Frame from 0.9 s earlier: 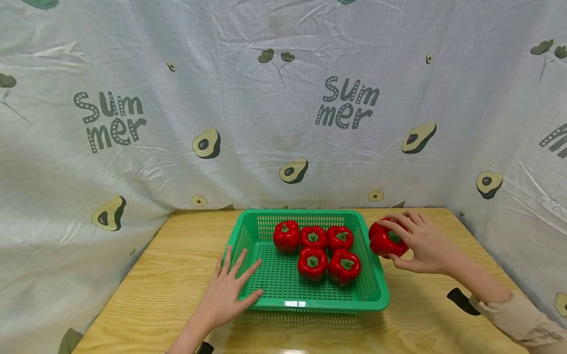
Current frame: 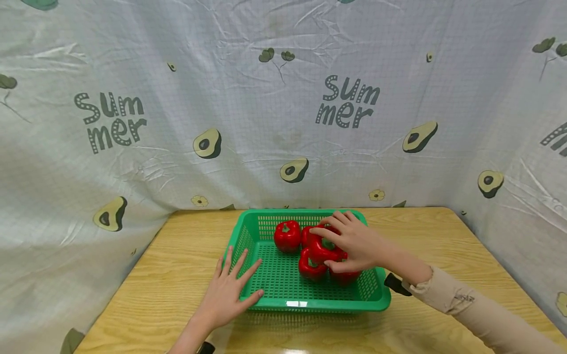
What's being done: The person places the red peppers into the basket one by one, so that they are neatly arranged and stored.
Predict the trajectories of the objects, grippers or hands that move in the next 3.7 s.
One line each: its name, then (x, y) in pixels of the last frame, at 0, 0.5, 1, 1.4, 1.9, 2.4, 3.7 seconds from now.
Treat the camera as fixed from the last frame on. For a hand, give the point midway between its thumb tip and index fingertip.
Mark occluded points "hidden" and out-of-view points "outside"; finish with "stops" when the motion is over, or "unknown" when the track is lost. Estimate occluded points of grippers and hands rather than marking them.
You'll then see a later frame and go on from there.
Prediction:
red bell pepper: (326, 245) (303, 248) (289, 251) (285, 256) (284, 257) stops
right hand: (313, 246) (291, 248) (278, 252) (273, 256) (273, 258) (272, 263) (290, 260)

